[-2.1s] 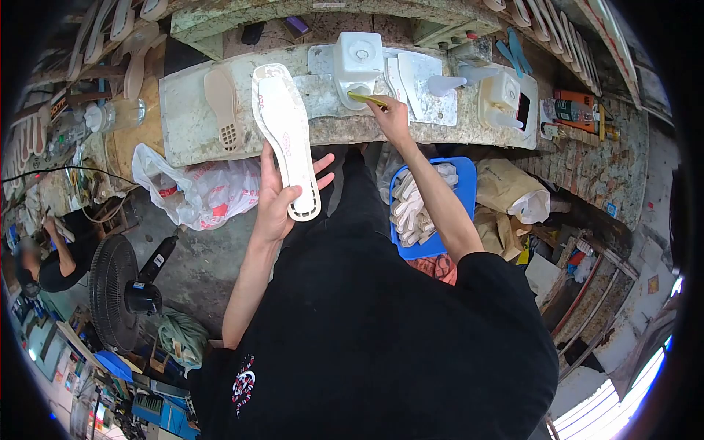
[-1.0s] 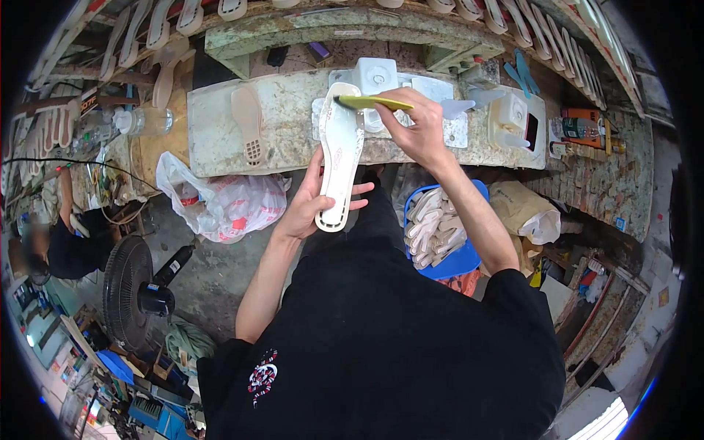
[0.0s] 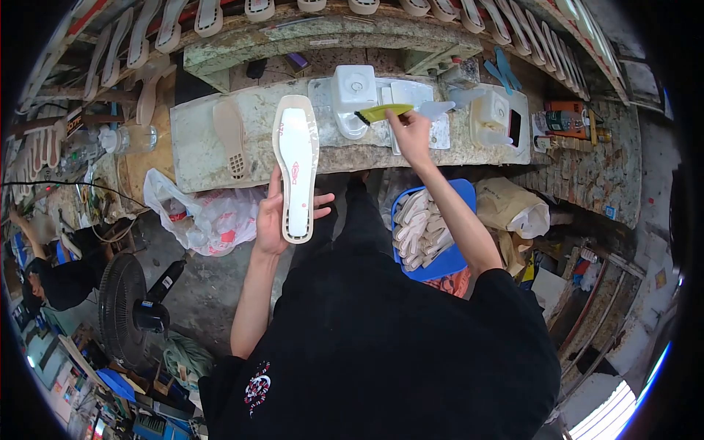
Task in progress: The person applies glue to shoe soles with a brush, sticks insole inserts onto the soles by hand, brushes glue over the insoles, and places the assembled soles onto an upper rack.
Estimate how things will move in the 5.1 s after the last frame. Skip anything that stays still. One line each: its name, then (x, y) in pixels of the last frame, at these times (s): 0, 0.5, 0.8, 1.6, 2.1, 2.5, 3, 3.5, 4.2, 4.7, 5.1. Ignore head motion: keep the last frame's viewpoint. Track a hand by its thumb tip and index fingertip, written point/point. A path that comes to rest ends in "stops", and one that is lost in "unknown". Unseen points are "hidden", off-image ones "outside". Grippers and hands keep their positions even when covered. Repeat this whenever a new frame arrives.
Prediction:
yellow-green glue brush: (384, 112) (366, 120) stops
beige sole with white insole attached: (297, 165) (280, 154) (358, 131) (645, 96) (634, 77) hidden hidden hidden hidden hidden hidden
left hand: (280, 196)/(285, 157) (273, 188)/(271, 143) (352, 179)/(342, 120) (335, 214)/(313, 198) (325, 231)/(307, 222) (572, 127)/(544, 78) (269, 194)/(373, 89) (279, 194)/(332, 161) (198, 182)/(249, 129) (229, 174)/(262, 150) (245, 151)/(230, 149)
right hand: (387, 111)/(389, 116) (366, 194)/(391, 148) (377, 218)/(463, 168) (636, 109)/(652, 132) (640, 121)/(641, 118) (612, 150)/(612, 134) (435, 216)/(470, 139) (316, 248)/(305, 202) (291, 217)/(283, 197) (314, 223)/(302, 193) (365, 123)/(370, 117)

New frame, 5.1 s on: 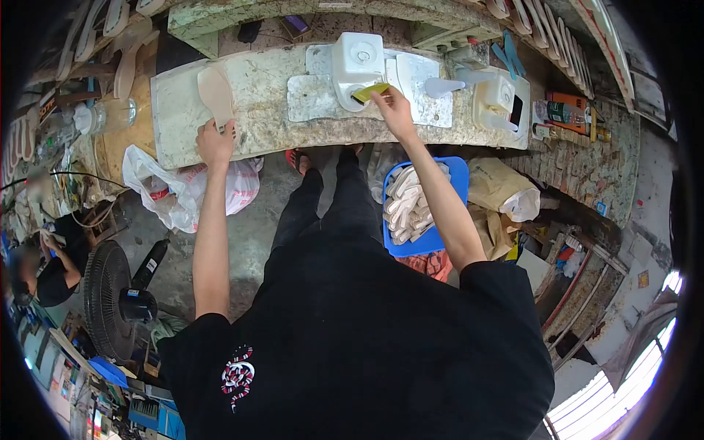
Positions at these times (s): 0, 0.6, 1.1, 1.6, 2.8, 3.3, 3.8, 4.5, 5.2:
yellow-green glue brush: (372, 92) (374, 97) (367, 100) (370, 102) (367, 103) (371, 105) (353, 87) (330, 130) (315, 261)
beige sole with grid heel: (218, 103) (258, 146) (265, 140) (279, 143) (300, 147) (300, 145) (307, 142) (299, 146) (257, 127)
left hand: (234, 123)/(217, 120) (247, 183)/(253, 137) (244, 170)/(251, 124) (246, 169)/(266, 122) (274, 169)/(289, 125) (277, 159)/(289, 125) (280, 165)/(294, 123) (257, 181)/(282, 129) (181, 169)/(229, 102)
right hand: (371, 95)/(376, 89) (375, 99)/(376, 96) (363, 101)/(361, 94) (370, 105)/(370, 99) (367, 107)/(366, 100) (376, 106)/(373, 107) (358, 96)/(356, 91) (330, 132)/(324, 118) (318, 263)/(300, 260)

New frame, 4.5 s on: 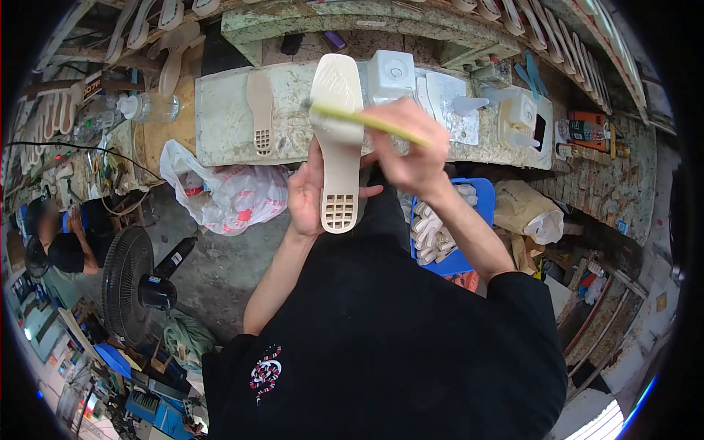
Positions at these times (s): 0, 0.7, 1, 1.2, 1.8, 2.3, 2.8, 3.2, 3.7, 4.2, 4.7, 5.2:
yellow-green glue brush: (368, 122) (341, 244) (344, 243) (363, 189) (392, 148) (397, 66) (408, 27) (404, 8) (375, 100) (352, 186) (353, 236) (409, 109)
beige sole with grid heel: (339, 142) (300, 123) (303, 126) (305, 127) (319, 132) (322, 135) (330, 139) (336, 143) (324, 130) (314, 117) (304, 121) (322, 128)
left hand: (301, 163)/(326, 124) (232, 146)/(281, 94) unknown
right hand: (370, 121)/(365, 107) (351, 240)/(336, 229) (355, 230)/(342, 216) (365, 190)/(359, 184) (390, 147)/(388, 137) (393, 77)/(395, 72) (403, 36)/(400, 31) (403, 20)/(397, 7) (382, 104)/(378, 94) (362, 187)/(347, 169) (365, 230)/(349, 216) (407, 117)/(402, 110)

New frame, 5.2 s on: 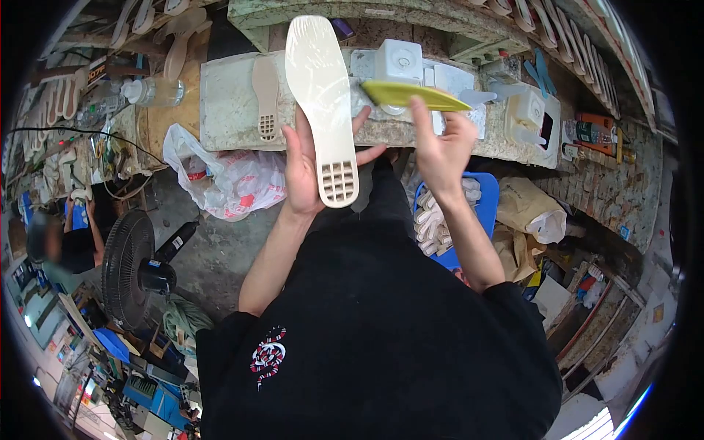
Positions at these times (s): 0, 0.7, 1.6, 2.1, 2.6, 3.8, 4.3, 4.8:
beige sole with grid heel: (327, 112) (326, 124) (339, 110) (341, 120) (332, 120) (366, 130) stops
white insole stamped 520: (447, 82) (447, 82) (447, 82) (447, 82) (447, 82) (490, 102) (411, 133) (380, 132)
left hand: (278, 127)/(315, 89) (300, 126)/(339, 103) (315, 113)/(341, 89) (319, 129)/(352, 108) (308, 125)/(332, 114) (326, 131)/(365, 115) (355, 141)/(379, 113) (374, 181)/(369, 114)
right hand: (413, 105)/(408, 98) (407, 102)/(411, 98) (399, 248)/(352, 193) (382, 238)/(376, 141) (421, 143)/(404, 155) (503, 93)/(514, 69) (415, 79)/(408, 40) (385, 78)/(381, 38)

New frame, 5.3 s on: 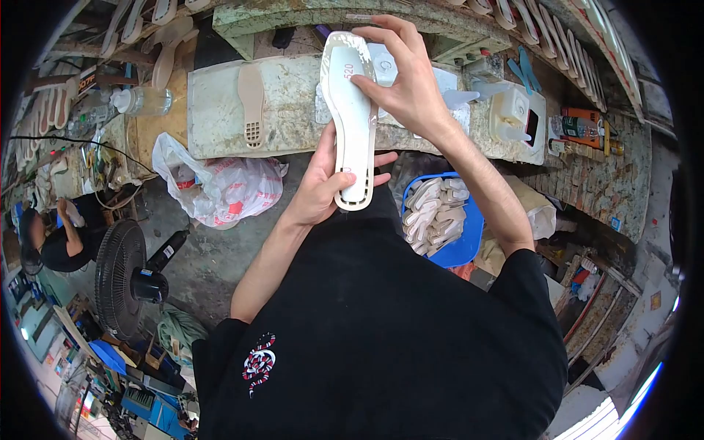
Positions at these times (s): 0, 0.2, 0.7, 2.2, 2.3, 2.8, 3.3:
yellow-green glue brush: (392, 95) (392, 95) (389, 99) (398, 104) (396, 94) (371, 118) (391, 99)
beige sole with grid heel: (351, 121) (339, 120) (313, 131) (340, 127) (346, 128) (342, 128) (346, 118)
white insole stamped 520: (352, 119) (341, 118) (315, 131) (340, 124) (346, 126) (343, 127) (347, 120)
left hand: (360, 175)/(349, 111) (348, 168)/(333, 110) (326, 175)/(308, 124) (336, 172)/(330, 117) (340, 174)/(335, 119) (337, 174)/(332, 116) (322, 144)/(331, 106)
right hand: (356, 76)/(358, 35) (379, 67)/(395, 29) (387, 100)/(394, 95) (409, 106)/(403, 107) (409, 94)/(402, 93) (380, 126)/(374, 110) (399, 102)/(392, 98)

